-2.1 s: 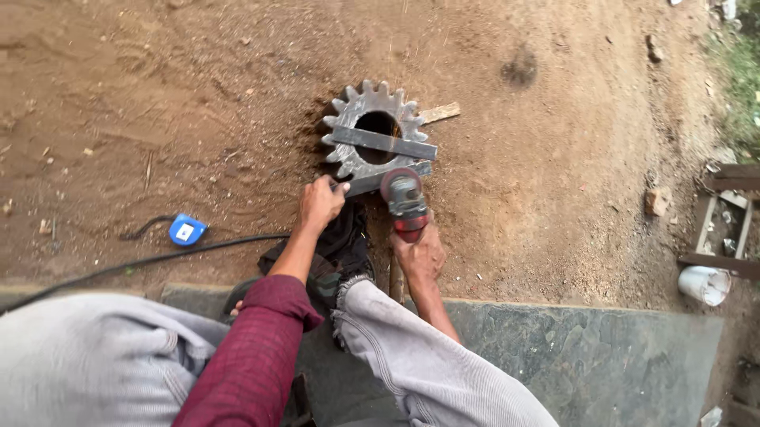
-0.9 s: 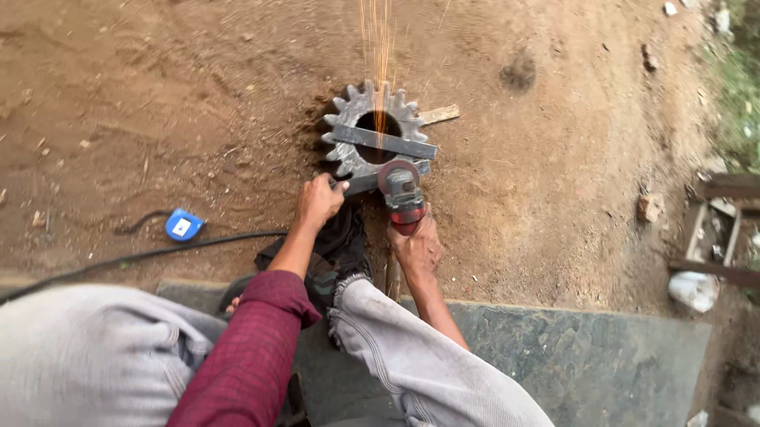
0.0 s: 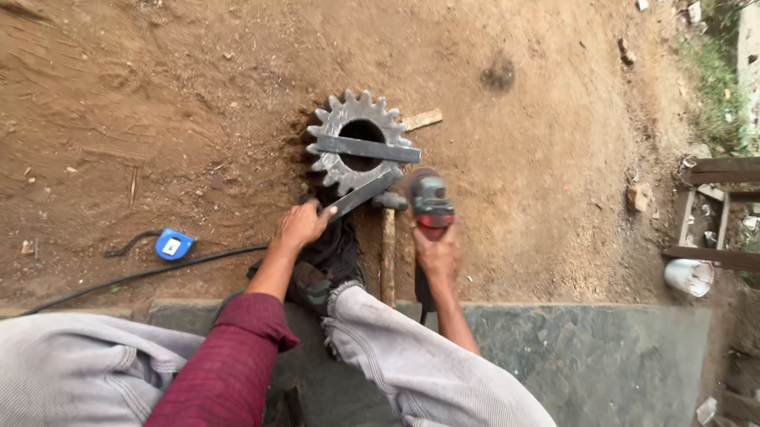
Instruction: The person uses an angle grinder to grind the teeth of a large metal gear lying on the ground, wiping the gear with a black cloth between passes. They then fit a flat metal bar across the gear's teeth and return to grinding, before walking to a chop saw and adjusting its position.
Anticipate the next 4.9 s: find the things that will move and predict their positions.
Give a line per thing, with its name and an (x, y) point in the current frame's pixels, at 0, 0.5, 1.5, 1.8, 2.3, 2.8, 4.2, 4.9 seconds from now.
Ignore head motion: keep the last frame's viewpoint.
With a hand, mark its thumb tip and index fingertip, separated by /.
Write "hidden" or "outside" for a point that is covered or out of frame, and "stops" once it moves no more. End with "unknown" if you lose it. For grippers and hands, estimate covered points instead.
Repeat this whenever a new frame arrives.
red angle grinder: (432, 210) (401, 196) (401, 192) (397, 192) (437, 194) (414, 204) (504, 306) hidden
flat metal bar: (362, 193) (352, 202) (351, 202) (351, 201) (355, 196) (357, 203) (362, 175) (362, 175)
left hand: (334, 207)/(315, 207) (326, 216)/(314, 216) (330, 213)/(316, 216) (331, 211)/(317, 213) (330, 218)/(318, 215) (320, 219)/(322, 216) (467, 344)/(476, 308) (267, 134)/(258, 128)
right hand: (414, 226)/(453, 211) (388, 223)/(426, 194) (390, 218)/(427, 190) (388, 214)/(427, 185) (419, 213)/(458, 197) (403, 229)/(439, 206) (526, 307)/(506, 290) (486, 298)/(476, 295)

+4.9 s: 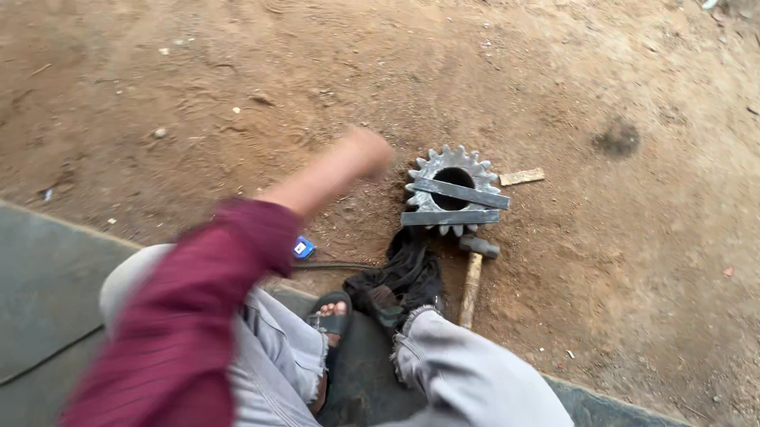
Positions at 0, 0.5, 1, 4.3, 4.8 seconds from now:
left hand: (375, 173)/(370, 170) (274, 279)/(269, 270) (236, 279)/(239, 270) (261, 294)/(250, 271) outside

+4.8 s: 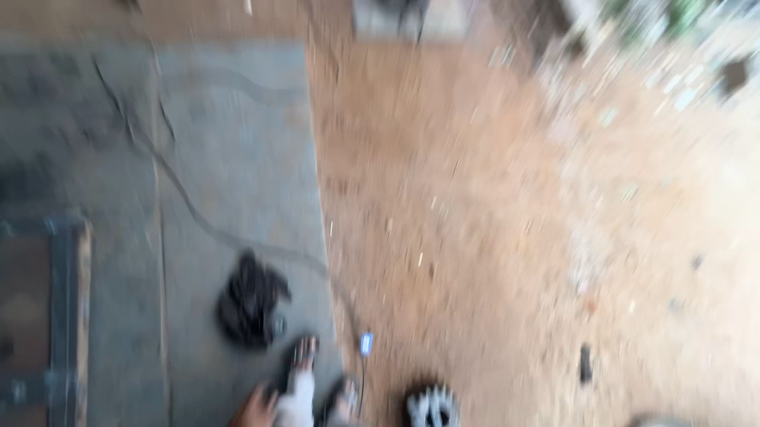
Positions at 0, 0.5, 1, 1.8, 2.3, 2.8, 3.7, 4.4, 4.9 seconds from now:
small white chalk piece: hidden hidden hidden (509, 76) (443, 8) outside stops
right hand: (423, 410)/(424, 405) (435, 350)/(434, 348) (499, 198)/(497, 202) (507, 70)/(504, 77) (446, 9)/(445, 11) outside stops

